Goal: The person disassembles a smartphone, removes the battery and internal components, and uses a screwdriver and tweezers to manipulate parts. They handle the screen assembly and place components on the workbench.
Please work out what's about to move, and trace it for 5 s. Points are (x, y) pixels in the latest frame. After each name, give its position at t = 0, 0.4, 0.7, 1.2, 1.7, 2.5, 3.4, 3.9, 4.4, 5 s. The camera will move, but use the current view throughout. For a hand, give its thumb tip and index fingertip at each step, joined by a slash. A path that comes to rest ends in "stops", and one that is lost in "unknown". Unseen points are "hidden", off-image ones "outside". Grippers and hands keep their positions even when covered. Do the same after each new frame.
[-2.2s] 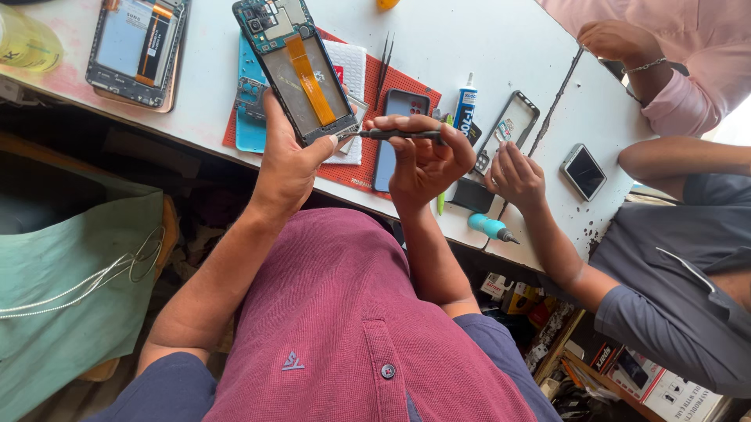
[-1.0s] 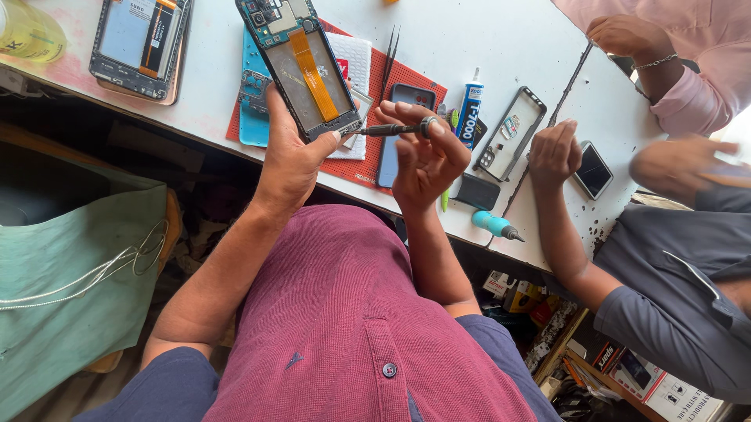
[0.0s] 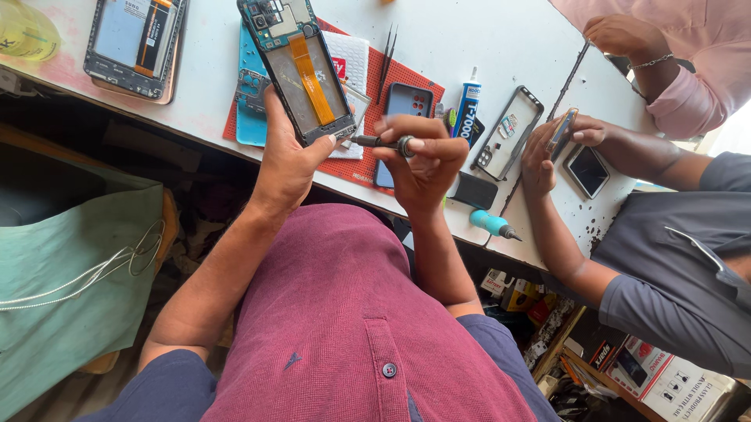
opened smartphone with orange flex cable: (297, 68) (294, 69) (279, 76) (165, 113) (205, 187) (262, 195) (276, 192) (276, 192) (274, 184) (275, 186)
black precision screwdriver: (378, 142) (370, 141) (358, 144) (289, 103) hidden hidden (287, 142) (332, 109) (331, 108) hidden
black plastic motherboard cover: (251, 91) (251, 91) (251, 91) (255, 102) (323, 90) (318, 82) stops
left hand: (332, 136)/(299, 75) (329, 137)/(294, 75) (316, 143)/(283, 82) (192, 185)/(152, 130) (147, 162)/(141, 152) (209, 143)/(242, 132) (256, 143)/(269, 124) (258, 144)/(269, 125) (280, 137)/(273, 118) (280, 131)/(275, 126)
right hand: (376, 157)/(418, 144) (374, 145)/(410, 137) (355, 149)/(391, 136) (275, 127)/(275, 74) (324, 110)/(335, 64) (271, 128)/(273, 116) (276, 151)/(269, 141) (331, 113)/(367, 66) (327, 89)/(329, 67) (293, 127)/(283, 118)

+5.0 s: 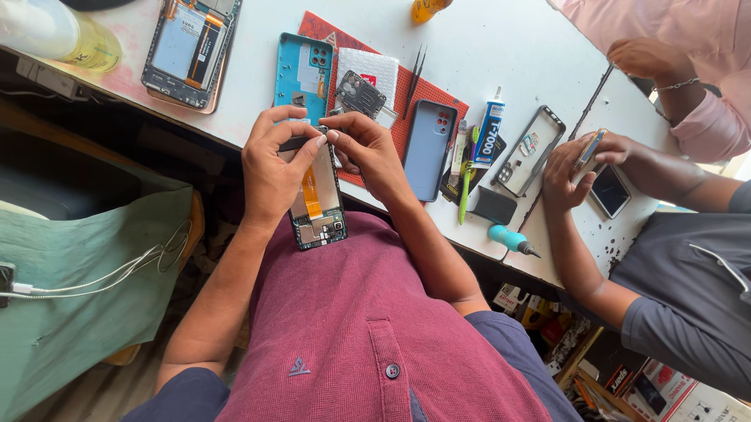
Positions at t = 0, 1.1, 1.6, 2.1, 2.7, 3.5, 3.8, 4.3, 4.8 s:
black precision screwdriver: hidden (376, 120) (377, 122) (380, 121) (379, 120) (334, 143) (351, 131) (358, 131) (347, 146)
left hand: (321, 139)/(317, 134) (318, 139)/(319, 137) (317, 138)/(319, 137) (316, 139)/(318, 139) (314, 134)/(318, 127) (318, 143)/(319, 124) (321, 144)/(323, 130) (320, 152)/(333, 130) (324, 151)/(332, 130)
right hand: (332, 135)/(324, 127) (365, 125)/(418, 99) (364, 127)/(417, 103) (368, 125)/(422, 103) (381, 123)/(424, 103) (329, 149)/(335, 137) (334, 143)/(338, 132) (338, 142)/(340, 133) (330, 157)/(331, 143)

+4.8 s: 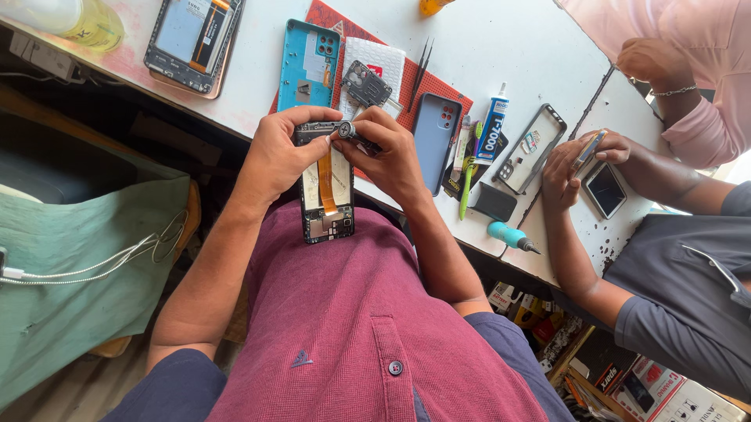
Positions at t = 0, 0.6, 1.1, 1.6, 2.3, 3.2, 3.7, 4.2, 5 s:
opened smartphone with orange flex cable: (325, 183) (323, 183) (324, 184) (323, 184) (323, 187) (322, 185) (313, 186) (281, 117) (321, 95)
black precision screwdriver: (354, 136) (386, 129) (377, 140) (376, 138) (355, 146) (361, 131) (376, 130) (421, 91) hidden
silver phone battery: (391, 109) (391, 109) (391, 109) (391, 109) (391, 109) (391, 109) (391, 109) (391, 109) (388, 127)
left hand: (331, 140)/(339, 119) (324, 140)/(334, 120) (325, 142)/(333, 121) (325, 141)/(334, 121) (325, 142)/(335, 122) (323, 141)/(334, 123) (318, 132)/(322, 122) (234, 133)/(240, 90) (310, 114)/(312, 101)
right hand: (337, 147)/(338, 132) (387, 137)/(426, 110) (377, 145)/(412, 134) (374, 144)/(412, 133) (371, 150)/(388, 141) (359, 144)/(389, 127) (370, 137)/(414, 118) (398, 115)/(409, 94) (381, 135)/(401, 100)

